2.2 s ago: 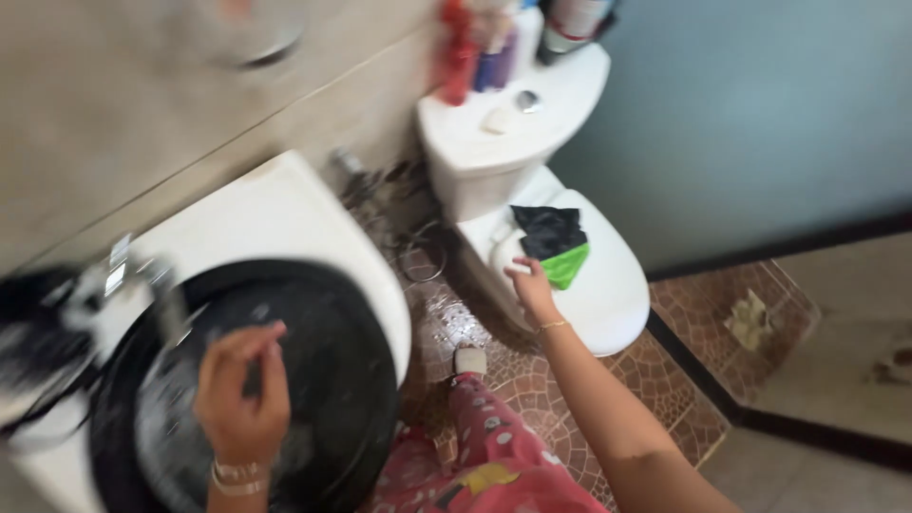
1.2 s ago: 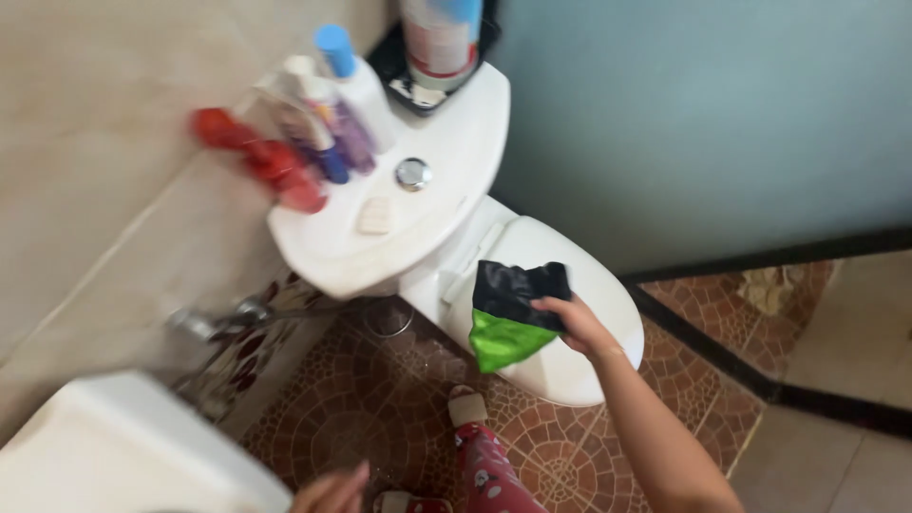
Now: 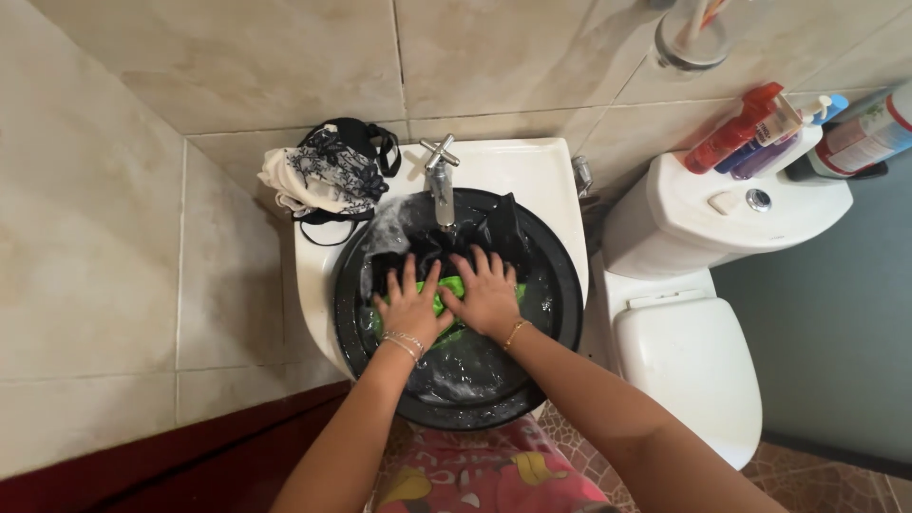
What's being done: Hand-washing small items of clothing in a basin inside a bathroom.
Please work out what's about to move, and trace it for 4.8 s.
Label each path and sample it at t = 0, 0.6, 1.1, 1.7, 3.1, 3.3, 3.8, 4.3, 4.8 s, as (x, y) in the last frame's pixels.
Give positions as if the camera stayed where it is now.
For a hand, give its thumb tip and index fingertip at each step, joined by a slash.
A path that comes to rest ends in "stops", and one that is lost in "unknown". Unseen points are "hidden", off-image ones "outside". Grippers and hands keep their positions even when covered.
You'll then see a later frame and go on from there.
green and black underwear: (450, 282) (454, 282) (448, 272) (457, 275) (458, 275) (457, 277) (470, 286) (490, 282) (465, 282)
left hand: (450, 313)/(436, 260) (448, 275)/(442, 262) (475, 300)/(455, 243) (446, 268)/(446, 261) (453, 278)/(449, 254) (448, 271)/(443, 253) (470, 278)/(454, 271) (533, 303)/(497, 274) (482, 259)/(473, 268)
right hand: (441, 295)/(452, 254) (454, 257)/(461, 250) (457, 262)/(452, 233) (455, 252)/(465, 250) (449, 263)/(459, 250) (456, 254)/(464, 252) (507, 260)/(498, 255) (497, 235)/(475, 227) (476, 248)/(471, 227)

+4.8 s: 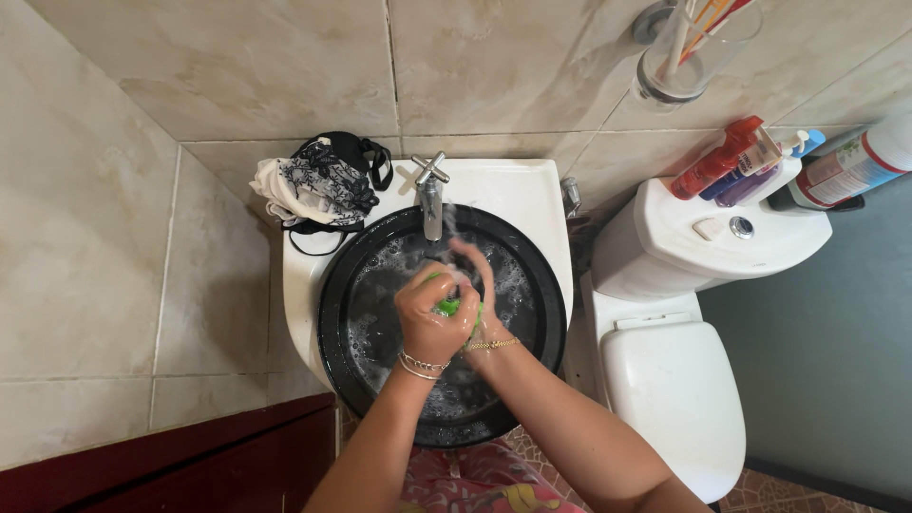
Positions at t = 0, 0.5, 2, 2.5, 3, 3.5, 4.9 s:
green and black underwear: (450, 304) (437, 286) (692, 390) stops
black plastic basin: (440, 325) (440, 325) (440, 325) (439, 320) (452, 363) (442, 388) (564, 357)
left hand: (465, 284)/(456, 292) (437, 252)/(434, 259) (546, 298)/(547, 293) (331, 362)/(294, 344) (337, 386)/(334, 363) (316, 395)/(319, 375) (434, 361)/(434, 339)
right hand: (462, 270)/(458, 249) (466, 232)/(433, 246) (678, 420)/(669, 423) (558, 271)/(551, 259) (552, 316)/(547, 286) (548, 340)/(541, 313) (681, 306)/(679, 270)

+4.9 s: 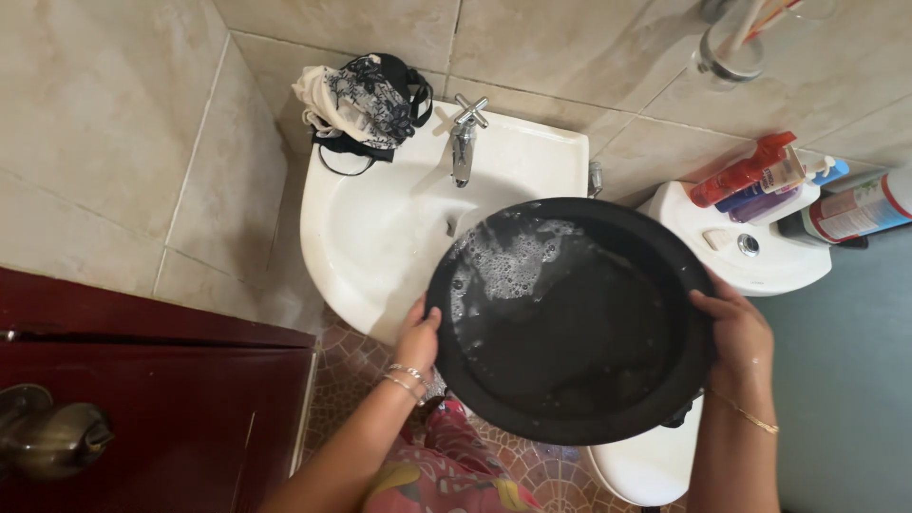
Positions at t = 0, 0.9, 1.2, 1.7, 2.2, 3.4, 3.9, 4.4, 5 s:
black plastic basin: (570, 321) (554, 276) (493, 299) (428, 300) (454, 306) (398, 309) (464, 225) (569, 188) (801, 509)
left hand: (438, 308)/(441, 288) (425, 274)/(429, 255) (380, 284)/(378, 257) (306, 294)/(301, 271) (333, 296)/(334, 273) (288, 306)/(277, 254) (512, 265)/(481, 174) (720, 286)/(730, 200) outside/(715, 417)
right hand: (693, 292)/(695, 261) (682, 261)/(694, 223) (612, 295)/(613, 269) (548, 292)/(550, 266) (573, 298)/(575, 271) (524, 295)/(516, 274) (476, 270)/(471, 234) (539, 277)/(521, 263) (774, 505)/(755, 486)

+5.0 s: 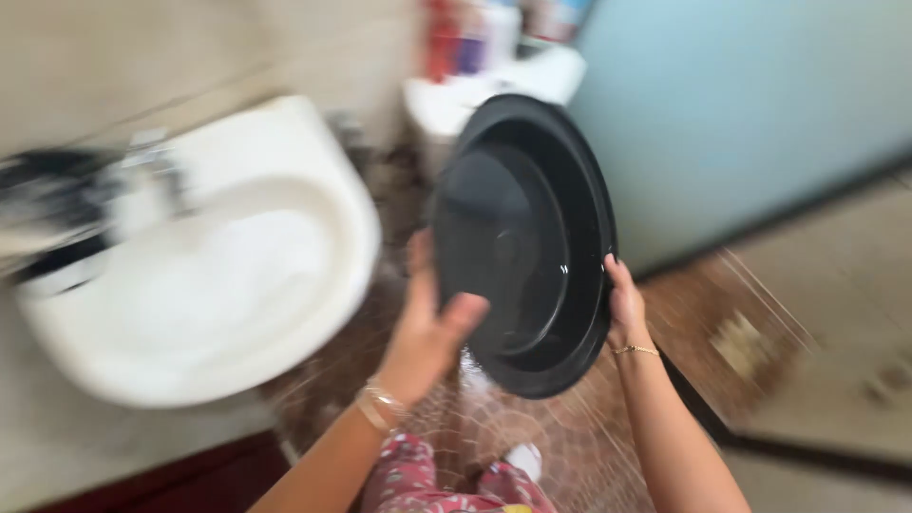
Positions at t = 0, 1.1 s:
black plastic basin: (522, 245) (885, 331)
left hand: (476, 300)/(420, 232) (800, 330)/(799, 344)
right hand: (609, 256)/(595, 254) outside

